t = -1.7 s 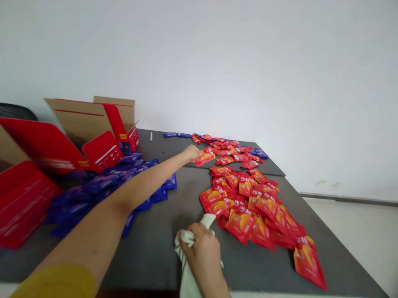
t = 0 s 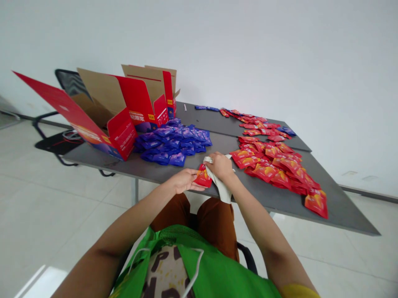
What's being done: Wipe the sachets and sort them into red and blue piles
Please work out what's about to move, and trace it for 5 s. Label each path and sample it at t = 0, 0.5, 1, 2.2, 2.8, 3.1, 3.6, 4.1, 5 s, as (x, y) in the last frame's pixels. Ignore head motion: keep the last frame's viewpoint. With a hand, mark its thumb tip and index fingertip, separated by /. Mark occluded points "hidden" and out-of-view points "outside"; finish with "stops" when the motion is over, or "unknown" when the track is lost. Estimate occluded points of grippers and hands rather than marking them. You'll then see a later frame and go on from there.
white cloth: (220, 180) (218, 182) (225, 171) (217, 188) (215, 181) (216, 187) (219, 178) (212, 197) (212, 198)
red sachet: (203, 177) (201, 176) (203, 161) (202, 174) (203, 172) (201, 168) (198, 161) (202, 143) (242, 163)
left hand: (201, 177)/(205, 176) (202, 173)/(205, 175) (201, 164)/(204, 167) (197, 179)/(197, 180) (198, 179)/(200, 180) (198, 179)/(201, 179) (190, 176)/(192, 171) (199, 151)/(198, 137) (258, 155)/(255, 157)
right hand: (205, 162)/(209, 161) (202, 162)/(206, 161) (222, 147)/(225, 147) (204, 163)/(209, 161) (206, 159)/(211, 157) (198, 168)/(203, 167) (219, 154)/(222, 156) (209, 176)/(215, 176) (210, 179)/(216, 177)

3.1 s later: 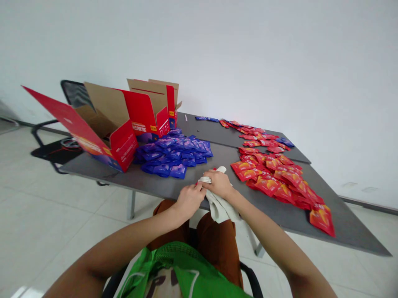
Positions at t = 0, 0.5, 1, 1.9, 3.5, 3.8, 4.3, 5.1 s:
white cloth: (218, 201) (222, 194) (214, 212) (214, 214) hidden (218, 202) (236, 216) (215, 195)
red sachet: (202, 181) (199, 174) (204, 157) (244, 176) stops
red sachet: hidden hidden hidden hidden (254, 135) (234, 132) (211, 185) (208, 179)
left hand: (199, 193)/(202, 192) (192, 190)/(194, 184) (202, 166)/(200, 151) (260, 167)/(257, 169) (245, 143)/(247, 141) (238, 129)/(239, 131) (215, 181)/(223, 182) (202, 200)/(208, 194)
right hand: (200, 181)/(204, 180) (221, 169)/(224, 169) (210, 189)/(217, 190) (212, 193)/(218, 190) unknown

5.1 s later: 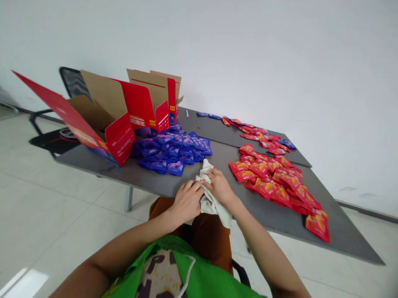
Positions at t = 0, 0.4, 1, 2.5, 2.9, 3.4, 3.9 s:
white cloth: (211, 195) (215, 194) (211, 189) (227, 177) (233, 197) (203, 207) (205, 208)
red sachet: (205, 179) (203, 175) hidden (212, 171) (207, 166) (199, 185) (219, 181)
left hand: (198, 200)/(204, 194) (201, 193)/(201, 181) unknown
right hand: (200, 181)/(202, 179) (211, 170)/(212, 171) (201, 171)/(204, 168) (230, 153)/(235, 149) (242, 174)/(245, 168) (209, 181)/(210, 176) (204, 188)/(202, 181)

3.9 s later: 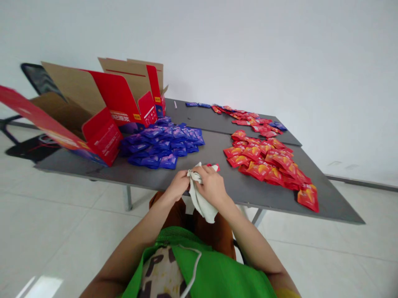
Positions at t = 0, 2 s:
red sachet: (213, 168) (265, 155)
left hand: (197, 175)/(196, 177) (263, 159)/(262, 160)
right hand: (198, 177)/(195, 170) (207, 169)/(203, 167)

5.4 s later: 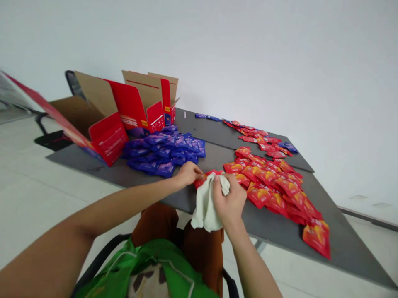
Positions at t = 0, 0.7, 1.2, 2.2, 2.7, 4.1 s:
white cloth: (208, 204) (203, 190) (205, 206) (200, 212) (222, 199) (205, 203)
red sachet: hidden hidden hidden (191, 195) (199, 190) (190, 193)
right hand: (216, 178)/(217, 180) (204, 179)/(207, 173) (205, 184)/(209, 176) (202, 190)/(201, 186) (227, 180)/(231, 174) (198, 186)/(206, 180)

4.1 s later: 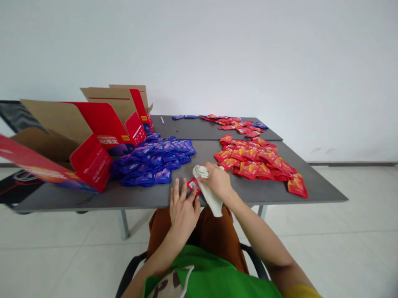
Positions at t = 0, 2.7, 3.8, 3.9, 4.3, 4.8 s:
white cloth: (210, 190) hidden hidden hidden (240, 193) (227, 183)
red sachet: hidden hidden (216, 114) (214, 115) (209, 162) (204, 184)
left hand: (196, 198)/(197, 188) (228, 120)/(223, 121) (215, 118)/(216, 120) (212, 117)/(214, 120) (206, 166)/(214, 170) (213, 174)/(213, 174)

